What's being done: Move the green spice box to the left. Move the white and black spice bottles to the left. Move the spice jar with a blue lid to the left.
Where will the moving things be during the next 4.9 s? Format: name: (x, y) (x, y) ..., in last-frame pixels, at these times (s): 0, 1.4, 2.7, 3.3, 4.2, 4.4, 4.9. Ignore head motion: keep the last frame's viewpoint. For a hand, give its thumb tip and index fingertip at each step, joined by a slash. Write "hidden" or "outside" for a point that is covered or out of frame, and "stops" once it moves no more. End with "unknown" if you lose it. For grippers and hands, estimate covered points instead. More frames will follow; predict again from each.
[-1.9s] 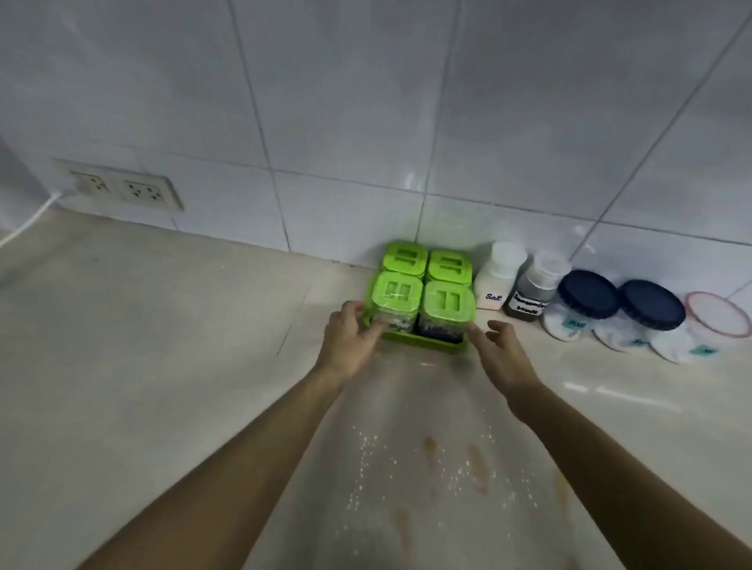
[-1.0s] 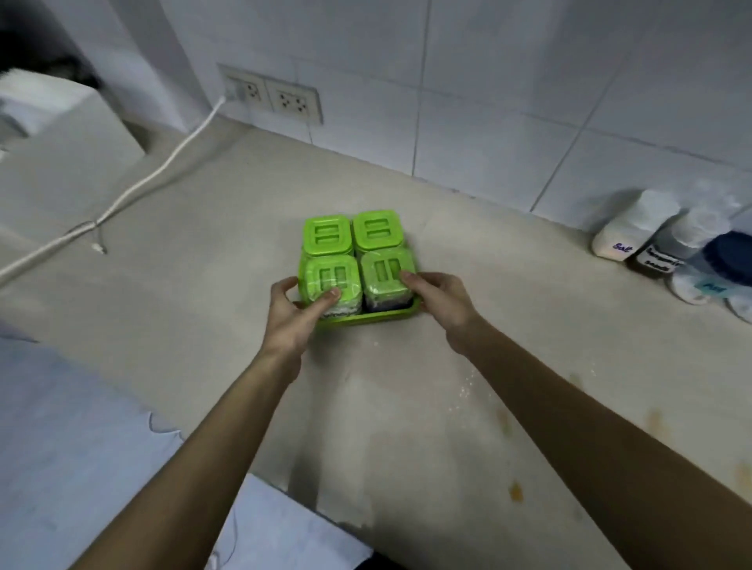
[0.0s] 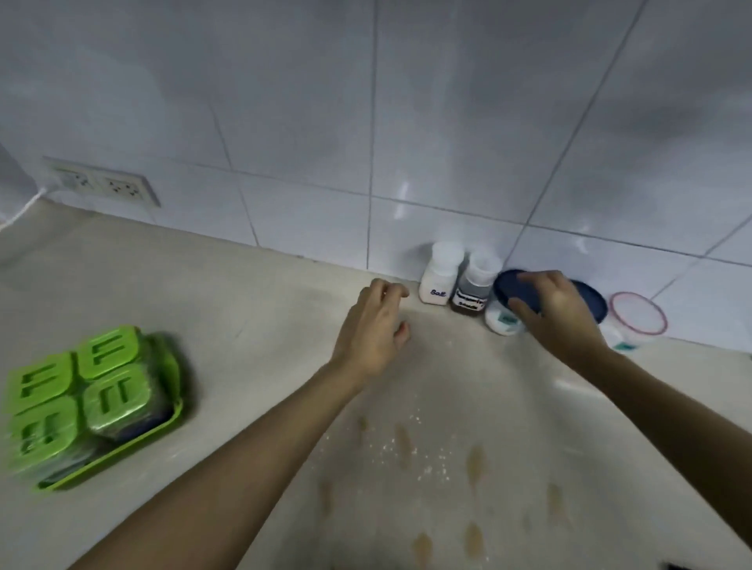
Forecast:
white salt bottle: (441, 274) (219, 305) hidden (180, 312) stops
black spice bottle: (475, 284) (278, 289) (230, 301) stops
spice jar with blue lid: (511, 301) (511, 301) (511, 301) (480, 305) (201, 354) (193, 355) (212, 363)
spice jar with blue lid: (584, 306) (584, 306) (584, 306) (528, 314) (260, 340) (259, 343) (280, 349)
left hand: (406, 318)/(405, 286) (221, 293)/(216, 262) (509, 312)/(490, 276) (505, 314)/(474, 270) (219, 366)/(180, 326) (210, 368)/(180, 333) (450, 436)/(448, 417)
right hand: (514, 303)/(521, 280) (269, 283)/(277, 256) (568, 329)/(584, 295) (526, 328)/(546, 289) (246, 360)/(267, 304) (251, 364)/(279, 306) (511, 406)/(521, 386)

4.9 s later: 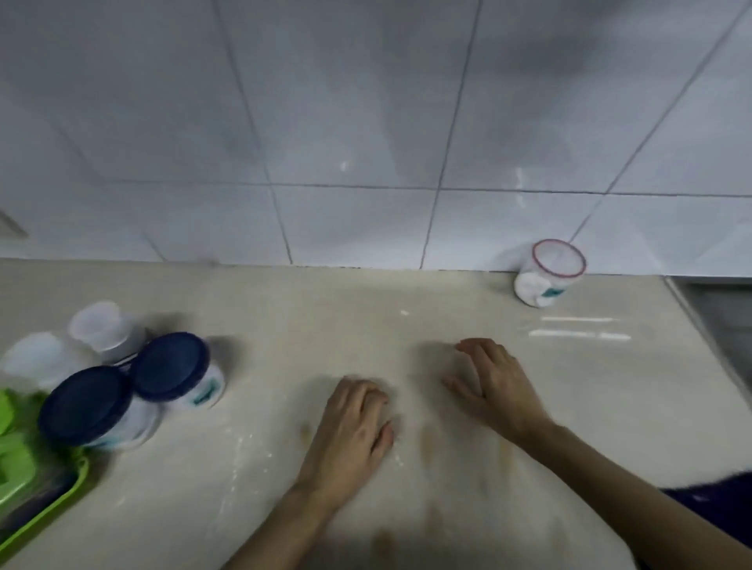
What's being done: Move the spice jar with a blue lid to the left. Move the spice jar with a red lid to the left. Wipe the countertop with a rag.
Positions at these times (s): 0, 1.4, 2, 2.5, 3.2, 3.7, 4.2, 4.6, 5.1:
spice jar with red-rimmed lid: (550, 273) (234, 443) (184, 458) (133, 469) stops
dark blue rag: (711, 505) (711, 505) (711, 505) (711, 505) (704, 563) (628, 569) (506, 559) outside (333, 566)
left hand: (391, 426)/(387, 405) (196, 552)/(194, 526) outside outside outside outside outside outside outside
right hand: (448, 379)/(458, 355) (212, 500)/(231, 426) (152, 530)/(186, 450) outside outside/(693, 525) outside/(560, 552) outside/(505, 514) outside/(284, 553) outside

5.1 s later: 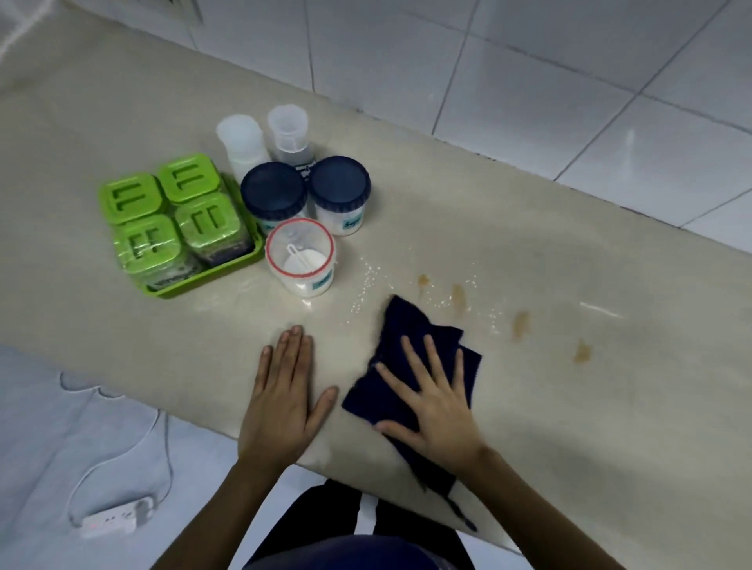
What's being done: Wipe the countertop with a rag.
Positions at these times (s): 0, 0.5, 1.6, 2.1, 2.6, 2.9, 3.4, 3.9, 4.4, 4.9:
dark blue rag: (415, 382) (428, 317) (521, 364) (462, 400) (570, 367) (455, 406) (518, 330) (434, 276) (425, 289) (465, 388)
left hand: (327, 384)/(305, 338) (319, 379)/(301, 337) (411, 397)/(402, 353) (422, 394)/(400, 347) (421, 396)/(392, 351) (422, 406)/(396, 351) stops
right hand: (376, 414)/(377, 358) (389, 321)/(398, 288) (516, 371)/(531, 343) (457, 426)/(469, 373) (577, 367)/(589, 338) (462, 435)/(459, 388) (498, 323)/(511, 303) (421, 282)/(420, 258) (434, 301)/(425, 274) (499, 430)/(484, 395)

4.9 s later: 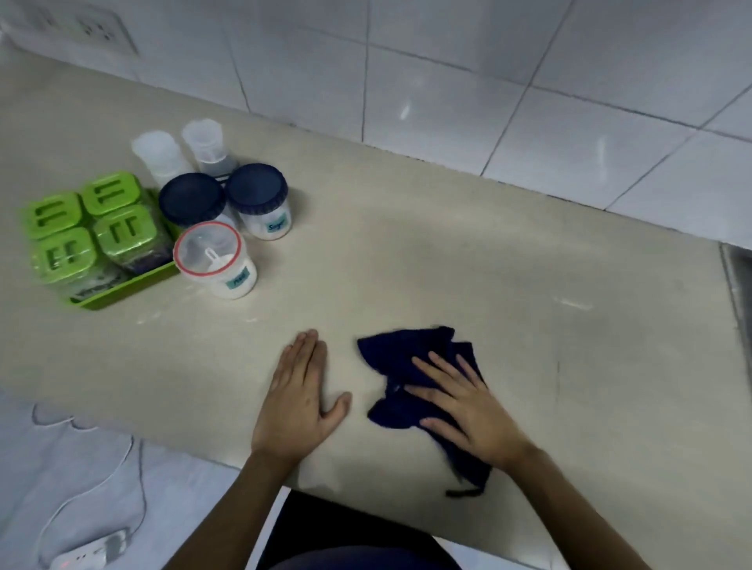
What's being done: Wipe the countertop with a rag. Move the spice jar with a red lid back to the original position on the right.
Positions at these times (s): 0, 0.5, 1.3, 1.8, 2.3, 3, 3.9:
spice jar with red-rimmed lid: (215, 259) (215, 259) (215, 259) (215, 259) (215, 259) (391, 251) (606, 205)
dark blue rag: (429, 388) (407, 390) (586, 465) (625, 469) stops
left hand: (347, 392)/(320, 344) (346, 392)/(319, 345) (434, 419)/(421, 377) (324, 379)/(326, 359) (200, 356)/(184, 342) (324, 327)/(319, 310) (434, 306)/(423, 286)
right hand: (421, 413)/(409, 381) (401, 415)/(401, 384) (619, 497)/(634, 480) (466, 423)/(476, 394) (216, 317)/(238, 253) (362, 262)/(391, 226) (585, 199)/(641, 186)

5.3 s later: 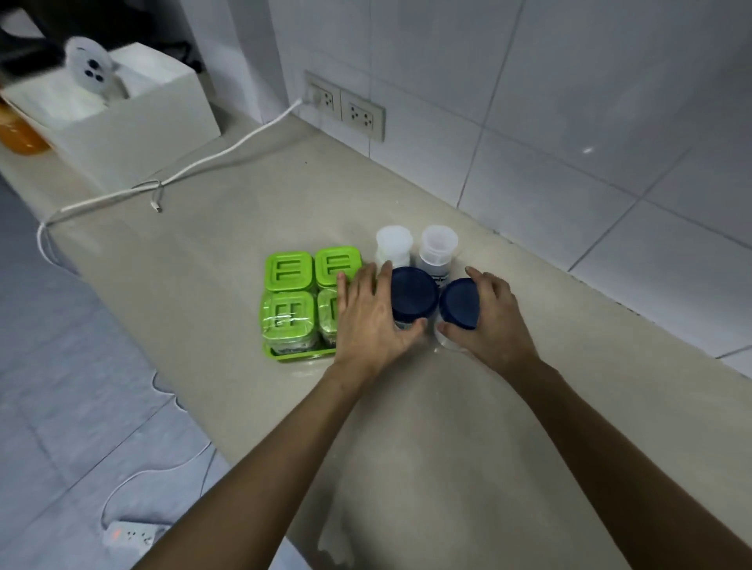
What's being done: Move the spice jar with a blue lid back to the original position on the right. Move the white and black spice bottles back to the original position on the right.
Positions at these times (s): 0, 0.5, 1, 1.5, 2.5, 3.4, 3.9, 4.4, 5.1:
white salt bottle: (394, 247) (394, 247) (394, 247) (394, 247) (394, 247) (400, 257) (501, 299) (624, 318) (672, 319)
black spice bottle: (436, 253) (436, 253) (436, 253) (436, 253) (436, 253) (428, 261) (591, 319) (711, 341) (735, 342)
spice jar with blue lid: (410, 297) (497, 357) (739, 426) outside outside stops
spice jar with blue lid: (458, 311) (621, 381) outside outside outside stops
left hand: (422, 319)/(386, 267) (520, 386)/(491, 322) outside/(750, 398) outside (684, 464)/(683, 440) (401, 263)/(403, 220) (528, 294)/(545, 260) (674, 315)/(696, 286) (686, 326)/(706, 305)
right hand: (441, 326)/(474, 270) (604, 390)/(646, 348) outside outside outside (426, 257)/(430, 218) (605, 316)/(619, 284) (741, 337)/outside outside

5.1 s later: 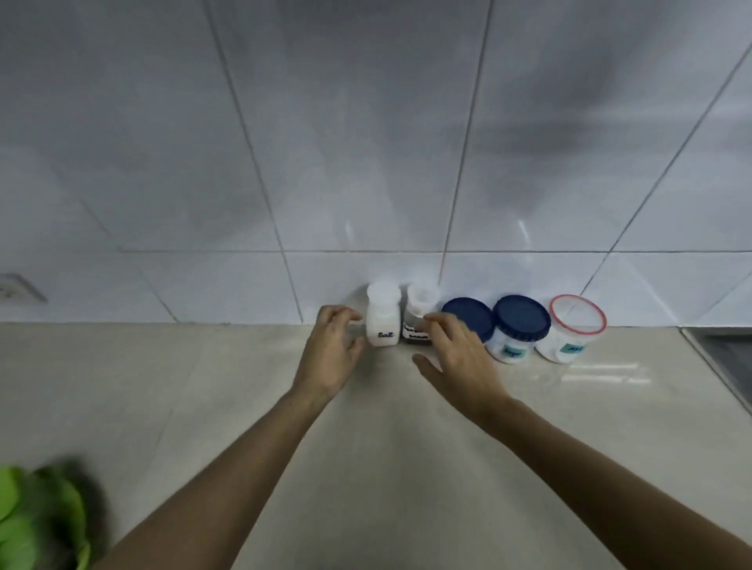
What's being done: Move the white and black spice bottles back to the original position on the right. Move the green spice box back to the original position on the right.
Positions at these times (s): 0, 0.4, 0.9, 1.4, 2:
green spice box with four containers: (38, 519) (38, 519) (59, 535) (195, 464) (321, 378)
left hand: (356, 341)/(360, 316) outside outside outside/(6, 566) (241, 409)/(235, 396)
right hand: (417, 360)/(421, 330) (259, 534)/(259, 499) outside/(36, 542) (166, 504)/(199, 478) (329, 388)/(354, 394)

